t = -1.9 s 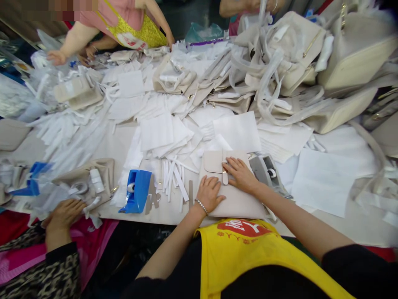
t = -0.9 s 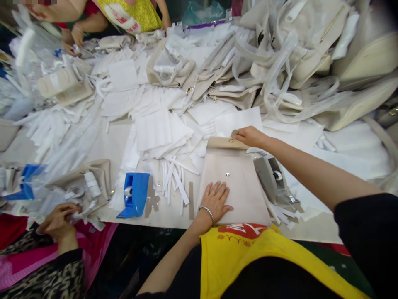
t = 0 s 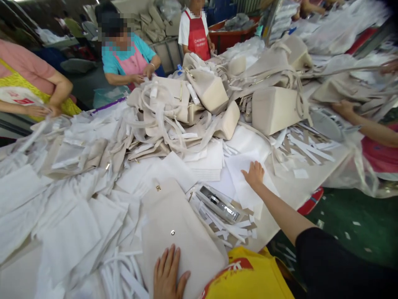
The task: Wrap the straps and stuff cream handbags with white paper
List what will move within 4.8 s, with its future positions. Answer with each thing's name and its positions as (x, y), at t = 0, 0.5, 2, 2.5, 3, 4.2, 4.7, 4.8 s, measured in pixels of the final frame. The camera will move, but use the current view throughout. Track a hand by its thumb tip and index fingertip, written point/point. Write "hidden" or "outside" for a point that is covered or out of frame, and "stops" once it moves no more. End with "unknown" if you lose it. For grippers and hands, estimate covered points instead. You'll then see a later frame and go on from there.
thin translucent white sheet: (248, 179) (250, 178) (254, 171) (237, 190) (202, 228) (175, 269) (168, 282) (169, 249)
right hand: (243, 169)/(251, 163) (263, 163)/(265, 162) (258, 155)/(255, 152) (253, 162)/(249, 155) (220, 203)/(220, 200) (219, 184)/(217, 177) (159, 239)/(160, 222) (163, 225)/(162, 213)

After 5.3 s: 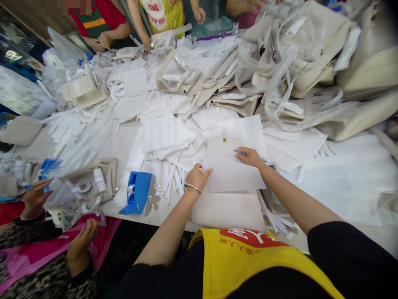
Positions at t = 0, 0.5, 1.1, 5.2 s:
thin translucent white sheet: (231, 170) (231, 174) (228, 172) (221, 181)
left hand: (211, 171)/(203, 166) (210, 184)/(205, 164) (222, 175)/(224, 160) (224, 179)/(220, 168)

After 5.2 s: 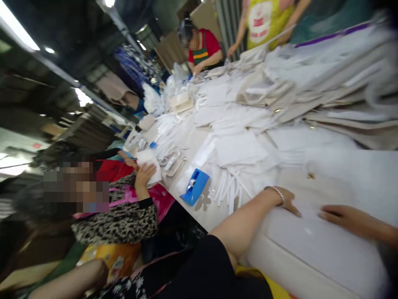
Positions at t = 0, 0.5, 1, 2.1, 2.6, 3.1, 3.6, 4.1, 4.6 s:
cream handbag with gold clasp: (314, 241) (300, 236) (302, 234) (308, 253) (305, 256) (295, 256) (291, 254) (301, 254) (313, 258)
left hand: (302, 220)/(294, 203) (296, 213)/(290, 196) (295, 212)/(290, 195) (309, 261)/(313, 242) (301, 262)/(305, 243) (297, 265)/(299, 251) (262, 220)/(267, 226) (276, 231)/(286, 229) (290, 236)/(303, 231)

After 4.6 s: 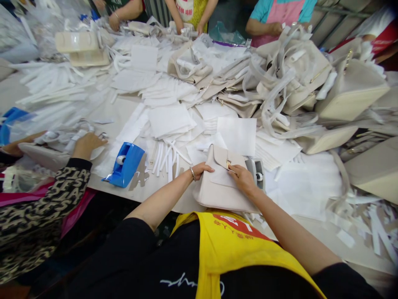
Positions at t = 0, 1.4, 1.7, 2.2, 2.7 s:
cream handbag with gold clasp: (224, 180) (221, 185) (226, 188) (215, 142) hidden
left hand: (213, 173)/(219, 169) (216, 175)/(221, 169) (223, 177)/(230, 171) (243, 144)/(246, 132) (182, 173)/(185, 165)
right hand: (230, 172)/(227, 167) (228, 176)/(225, 171) (237, 175)/(235, 167) (242, 142)/(230, 134) unknown

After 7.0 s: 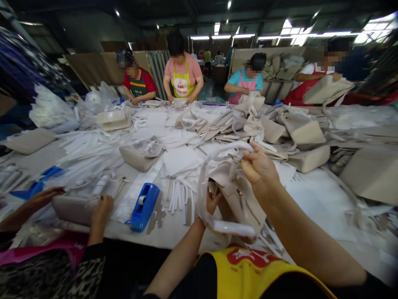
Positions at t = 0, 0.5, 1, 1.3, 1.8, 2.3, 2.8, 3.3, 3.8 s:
cream handbag with zipper and wrapped straps: (236, 199) (235, 210) (232, 210) (231, 208) (235, 201) (235, 195) (233, 194) (232, 200) (227, 209)
right hand: (243, 155)/(252, 143) (235, 164)/(243, 158) (252, 203)/(248, 191) (254, 206)/(253, 202) (248, 156)/(247, 161) (240, 128)/(238, 121) (232, 142)/(227, 140) (260, 123)/(258, 124) (249, 193)/(251, 187)

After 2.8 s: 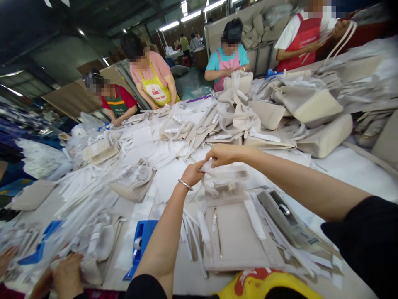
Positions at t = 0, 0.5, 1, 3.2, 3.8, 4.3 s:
cream handbag with zipper and wrapped straps: (233, 233) (236, 230) (235, 234) (245, 251) (243, 256) (243, 256)
white rectangular padding sheet: hidden hidden hidden (232, 207) (237, 222) (238, 220)
left hand: (202, 174)/(208, 166) (192, 169)/(191, 169) (206, 221)/(205, 222) (216, 267)/(210, 253) (217, 237)/(216, 239) (228, 245)/(216, 227)
right hand: (213, 166)/(207, 163) (247, 123)/(245, 124) (255, 217)/(257, 204) (256, 227)/(257, 228) (259, 236)/(265, 240) (263, 222)/(260, 212)

